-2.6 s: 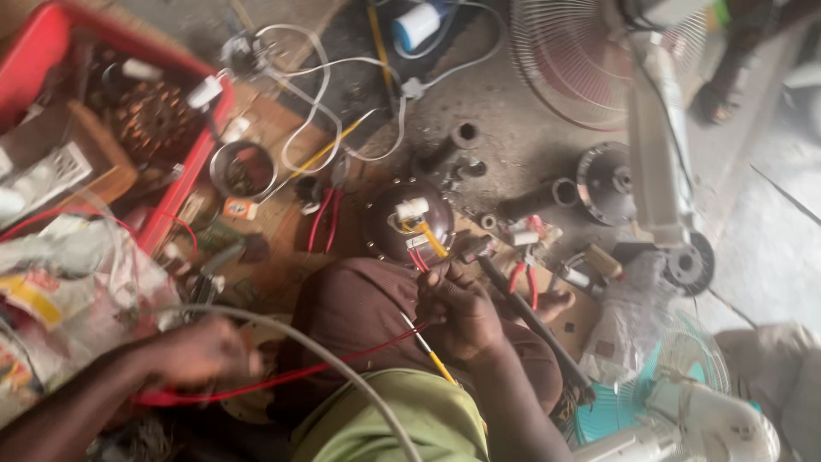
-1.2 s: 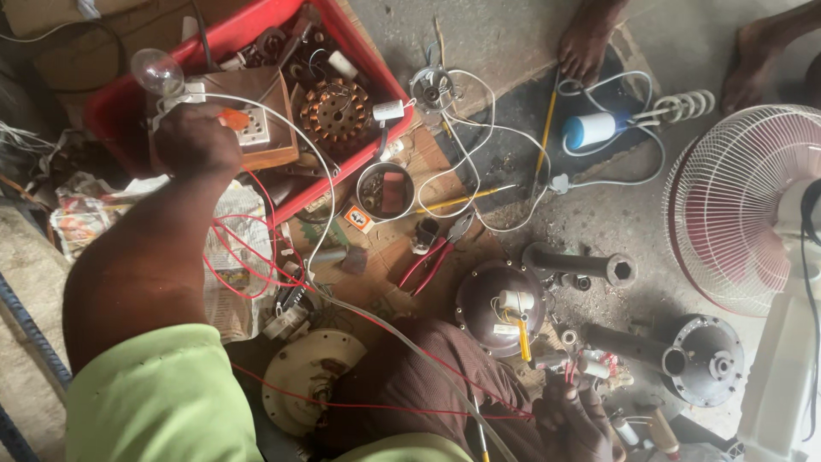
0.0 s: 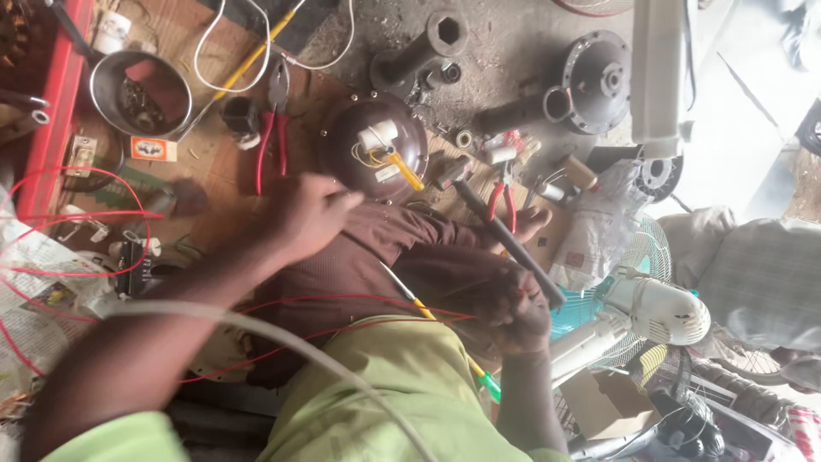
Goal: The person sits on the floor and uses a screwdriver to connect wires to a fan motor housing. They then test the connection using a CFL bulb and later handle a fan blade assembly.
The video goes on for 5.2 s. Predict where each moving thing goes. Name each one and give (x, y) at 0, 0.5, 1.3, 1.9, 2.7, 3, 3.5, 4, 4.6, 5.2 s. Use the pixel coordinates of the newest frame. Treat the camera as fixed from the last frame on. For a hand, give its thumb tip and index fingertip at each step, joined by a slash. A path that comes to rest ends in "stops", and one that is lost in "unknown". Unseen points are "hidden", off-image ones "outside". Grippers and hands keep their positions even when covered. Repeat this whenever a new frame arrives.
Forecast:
dark brown ceiling fan motor: (372, 148) (372, 148) (375, 145) (360, 140) (358, 141) (350, 140) (349, 126) stops
red test wires with orange plug: (276, 321) (208, 326) (229, 322) (191, 330) (206, 336) (184, 338) (175, 333) (172, 330) (168, 327) (156, 320)
yellow-handled screwdriver: (403, 169) (389, 164) (391, 160) (369, 159) (364, 158) (358, 157) (355, 145) stops
left hand: (348, 201)/(336, 205) (408, 165)/(408, 166) (425, 166)/(393, 164) (394, 185)/(383, 164) (394, 169)/(383, 166) (376, 180)/(370, 164) (365, 183)/(367, 173) (375, 180)/(368, 173) (360, 192)/(360, 178) (362, 187)/(368, 176)
right hand: (525, 298)/(518, 296) (506, 249)/(500, 235) (508, 215)/(507, 215) (479, 187)/(478, 193) (445, 189)/(445, 188) (409, 176)/(411, 172) (397, 160)/(397, 159) (398, 162)/(396, 161) (394, 155)/(396, 155) (389, 161)/(389, 153)

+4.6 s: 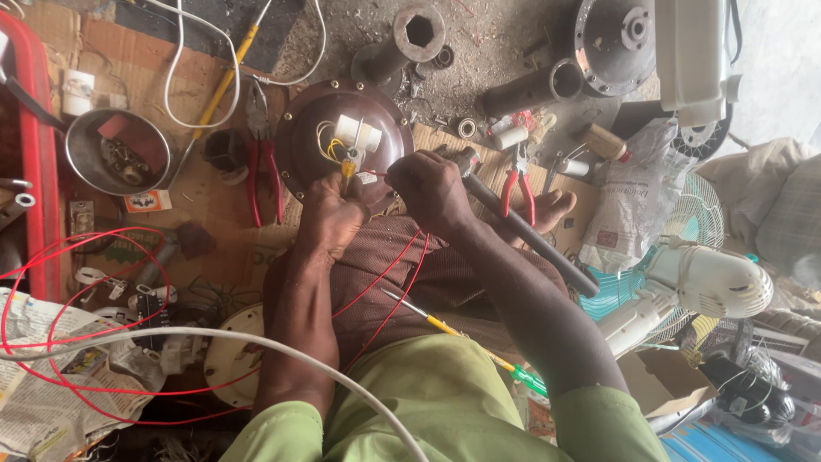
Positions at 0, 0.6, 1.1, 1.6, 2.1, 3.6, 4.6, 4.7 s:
red test wires with orange plug: (186, 393) (173, 390) (177, 390) (173, 384) (167, 381) stops
left hand: (361, 212)/(359, 198) (363, 207)/(366, 194) (360, 210)/(360, 193) (366, 206)/(363, 190) (375, 195)/(372, 184) (372, 191)/(373, 175) (381, 187)/(373, 175) (383, 184)/(373, 175)
right hand: (389, 173)/(391, 172) (384, 178)/(384, 169) (387, 175)/(384, 168) (379, 171)/(376, 164) (383, 166)/(384, 158) (378, 159)/(381, 153) stops

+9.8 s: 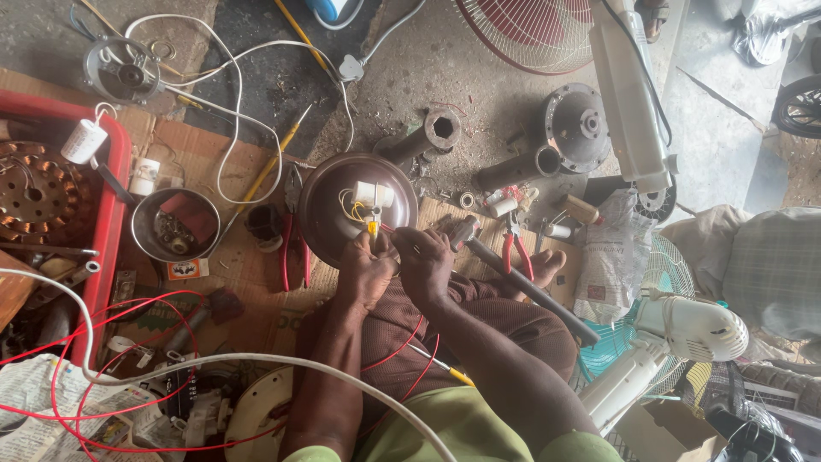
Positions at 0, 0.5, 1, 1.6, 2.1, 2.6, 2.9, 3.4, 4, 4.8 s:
dark brown ceiling fan motor: (358, 212) (358, 212) (357, 212) (342, 204) (325, 184) (320, 202) (312, 218) (315, 219) (324, 198) (316, 197)
red test wires with orange plug: (205, 448) (205, 447) (205, 446) (199, 461) outside outside outside outside outside outside
yellow-handled screwdriver: (372, 228) (372, 228) (371, 229) (355, 225) (337, 216) (321, 225) (320, 235) (311, 231) (317, 204) (310, 198)
left hand: (400, 251)/(389, 252) (401, 250)/(388, 253) (397, 254)/(388, 252) (387, 244)/(380, 240) (358, 219)/(360, 205) (355, 259)/(341, 244) (356, 271)/(338, 256) (357, 267)/(338, 253) (356, 258)/(346, 236) (362, 249)/(346, 215)
right hand: (394, 235)/(397, 228) (395, 236)/(397, 231) (393, 237)/(396, 231) (382, 232)/(380, 225) (363, 209)/(361, 204) (365, 225)/(364, 218) (364, 238)/(362, 231) (364, 237)/(365, 228) (375, 228)/(380, 222) (376, 224)/(378, 214)

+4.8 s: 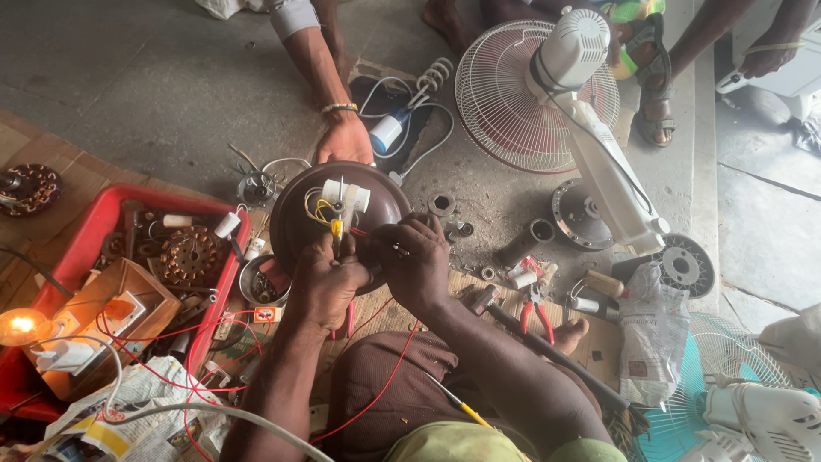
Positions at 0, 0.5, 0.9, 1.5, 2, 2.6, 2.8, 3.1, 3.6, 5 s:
dark brown ceiling fan motor: (340, 228) (338, 222) (335, 221) (335, 221) (337, 220) (339, 220) (339, 221) (340, 222) (344, 224) (355, 214)
yellow-handled screwdriver: (336, 228) (336, 221) (332, 219) (334, 218) (336, 216) (338, 215) (337, 216) (339, 215) (336, 219) (340, 210)
right hand: (376, 243)/(375, 234) (376, 235)/(376, 226) (374, 233)/(374, 224) (374, 229)/(373, 223) (375, 228)/(375, 223) (376, 229)/(376, 222) (376, 230)/(376, 223) (376, 230)/(378, 224) (459, 229)/(456, 231) (453, 236)/(451, 238)

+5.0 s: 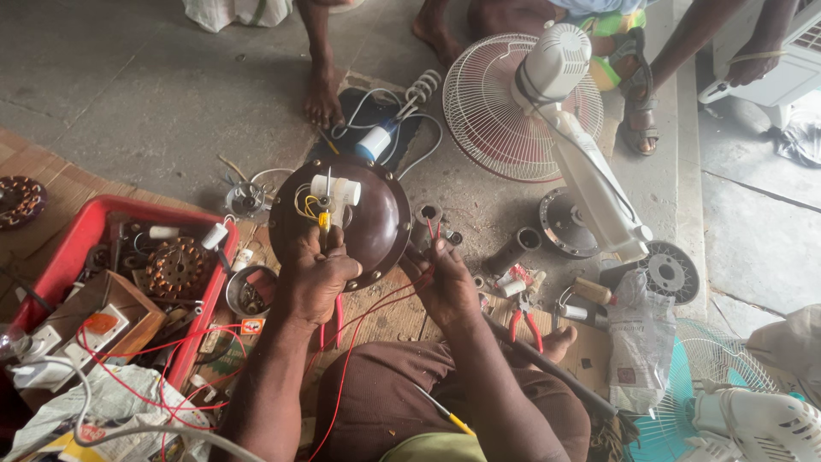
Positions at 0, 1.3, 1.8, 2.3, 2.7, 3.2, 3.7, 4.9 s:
dark brown ceiling fan motor: (340, 223) (307, 122) (284, 66) hidden hidden hidden hidden hidden
red test wires with orange plug: (205, 407) (360, 375) (347, 401) (328, 460) outside outside outside (283, 353)
yellow-handled screwdriver: (325, 219) (289, 104) (263, 41) (154, 255) (105, 324) (52, 364) (50, 376) (484, 318)
left hand: (355, 267)/(342, 246) (326, 159)/(314, 123) (313, 111)/(285, 85) (179, 244)/(170, 255) (110, 318)/(68, 320) (77, 326)/(78, 336) (92, 352)/(90, 359) (466, 353)/(452, 342)
right hand: (439, 245)/(438, 247) (474, 283)/(474, 282) (473, 283)/(472, 280) (481, 274)/(470, 263) (483, 264)/(473, 258) (464, 270)/(459, 266) (443, 270)/(440, 272) (504, 322)/(496, 315)

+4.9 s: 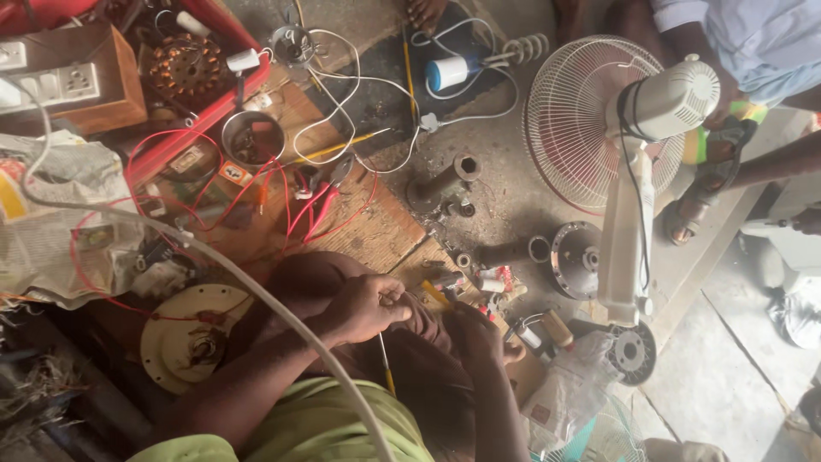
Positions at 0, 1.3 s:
yellow-handled screwdriver: (436, 295) (418, 196)
left hand: (402, 315)/(395, 298) (464, 104)/(448, 88)
right hand: (451, 309)/(448, 299) (458, 163)/(452, 160)

